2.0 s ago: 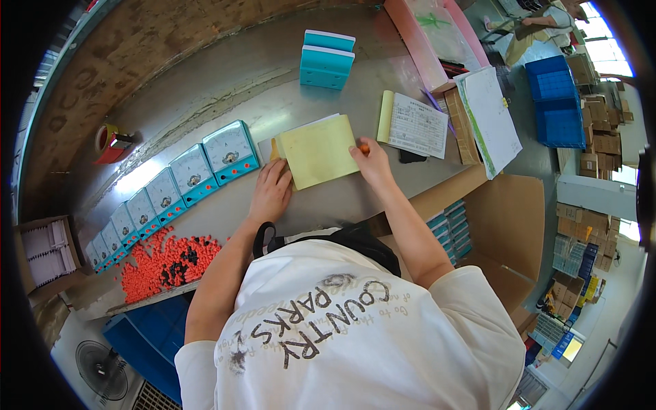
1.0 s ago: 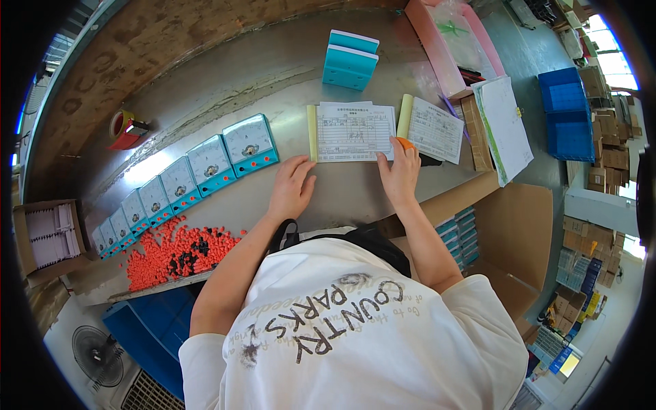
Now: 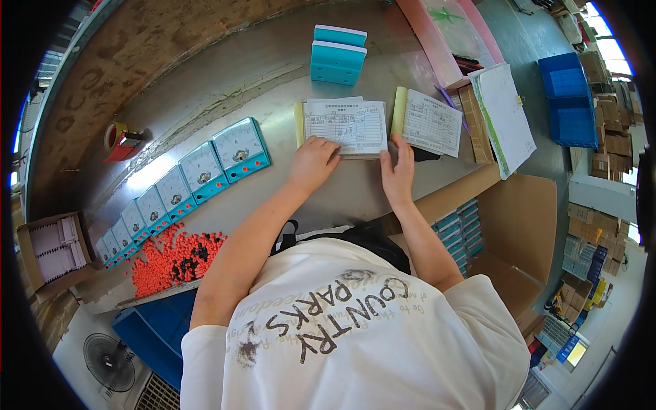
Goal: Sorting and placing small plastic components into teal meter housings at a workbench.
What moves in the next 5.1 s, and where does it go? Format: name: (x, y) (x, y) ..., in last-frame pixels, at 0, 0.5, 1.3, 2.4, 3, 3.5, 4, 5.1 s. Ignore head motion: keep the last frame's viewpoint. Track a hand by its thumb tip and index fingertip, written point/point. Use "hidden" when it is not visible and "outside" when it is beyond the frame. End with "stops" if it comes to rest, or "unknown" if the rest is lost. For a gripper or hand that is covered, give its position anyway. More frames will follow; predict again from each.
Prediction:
left hand: (339, 158)/(334, 147) (278, 159)/(283, 160) (339, 159)/(337, 145) (338, 162)/(335, 154) (335, 157)/(333, 153) (308, 155)/(307, 157) (285, 161)/(289, 166) (327, 163)/(324, 145)
right hand: (384, 152)/(395, 136) (361, 157)/(369, 135) (366, 156)/(373, 140) (381, 144)/(386, 136) (384, 139)/(383, 139) (383, 142)/(379, 147) (383, 141)/(380, 146) (373, 154)/(383, 137)

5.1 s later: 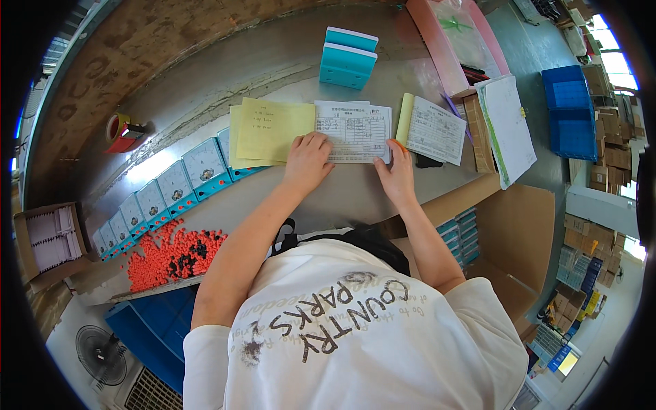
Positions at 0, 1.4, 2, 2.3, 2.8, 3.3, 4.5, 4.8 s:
left hand: (331, 165)/(329, 148) (329, 163)/(329, 159) (329, 163)/(329, 159) (330, 163)/(331, 158) (329, 164)/(329, 158) (330, 164)/(330, 158) (330, 172)/(332, 165) (329, 174)/(330, 167)
right hand: (377, 158)/(388, 142) (386, 148)/(391, 140) stops

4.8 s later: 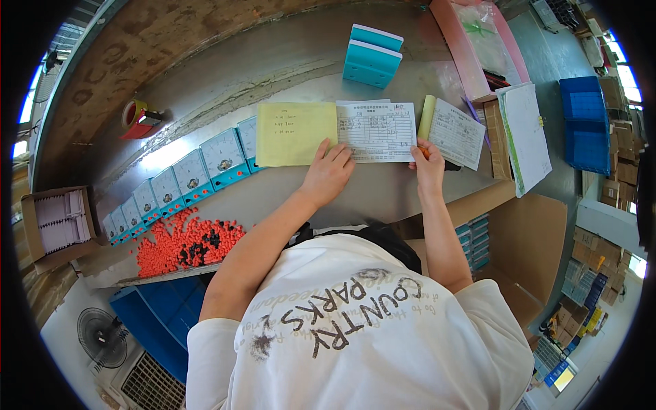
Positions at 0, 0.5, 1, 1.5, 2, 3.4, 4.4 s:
left hand: (347, 170)/(349, 164) (358, 185)/(363, 178) (377, 190)/(385, 170) (347, 171)/(345, 146) (354, 168)/(354, 138) (353, 164)/(347, 157) (351, 158)/(342, 148)
right hand: (412, 147)/(415, 141) (414, 145)/(415, 139) (387, 138)/(388, 125) (379, 162)/(388, 139) (373, 166)/(388, 138) (399, 143)/(398, 151) (389, 141)/(390, 151)

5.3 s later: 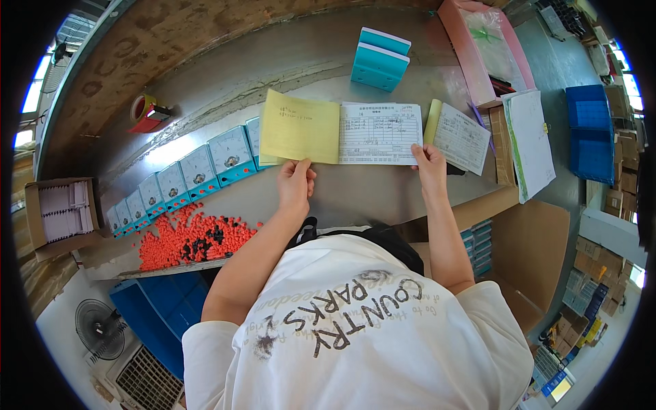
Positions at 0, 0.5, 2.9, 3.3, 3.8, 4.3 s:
right hand: (414, 144)/(410, 151) (416, 143)/(412, 149) (411, 148)/(415, 148) (413, 148)/(421, 143) (347, 166)/(346, 148) (326, 185)/(322, 159)

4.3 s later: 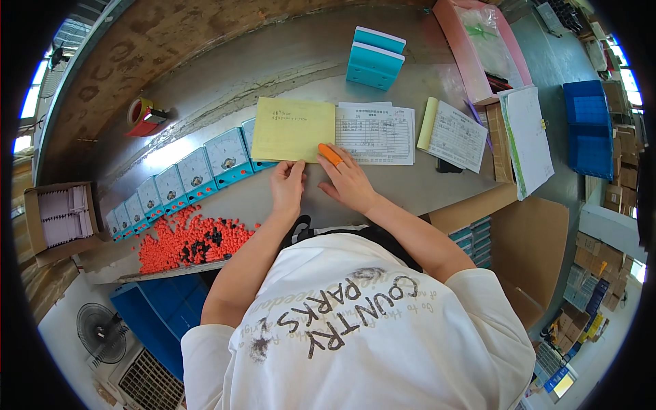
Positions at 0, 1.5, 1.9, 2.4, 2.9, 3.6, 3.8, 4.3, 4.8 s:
yellow receipt pad with white forms: (369, 134) hidden (369, 134) (368, 134) (368, 134) (364, 144) (365, 152) (368, 117) (475, 83)

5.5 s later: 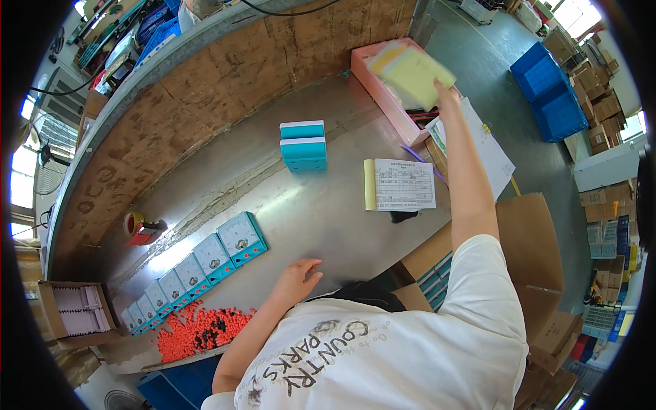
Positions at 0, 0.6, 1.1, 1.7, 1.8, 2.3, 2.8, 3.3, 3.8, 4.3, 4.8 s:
yellow receipt pad with white forms: (412, 75) (397, 92) stops
left hand: (319, 275)/(318, 263) (265, 291)/(260, 281) (179, 311)/(175, 306) (194, 295)/(192, 290) (198, 289)/(196, 284) (221, 258)/(219, 242) (220, 259)/(218, 243) (235, 250)/(236, 233) unknown
right hand: (432, 75)/(435, 78) (292, 165)/(286, 138) (251, 239)/(250, 219) (250, 299)/(250, 298) (251, 301)/(251, 300) (232, 268)/(234, 267) (237, 265)/(239, 262) (253, 258)/(269, 241) (237, 277)/(249, 259) (218, 292)/(225, 273) (227, 285)/(227, 281)

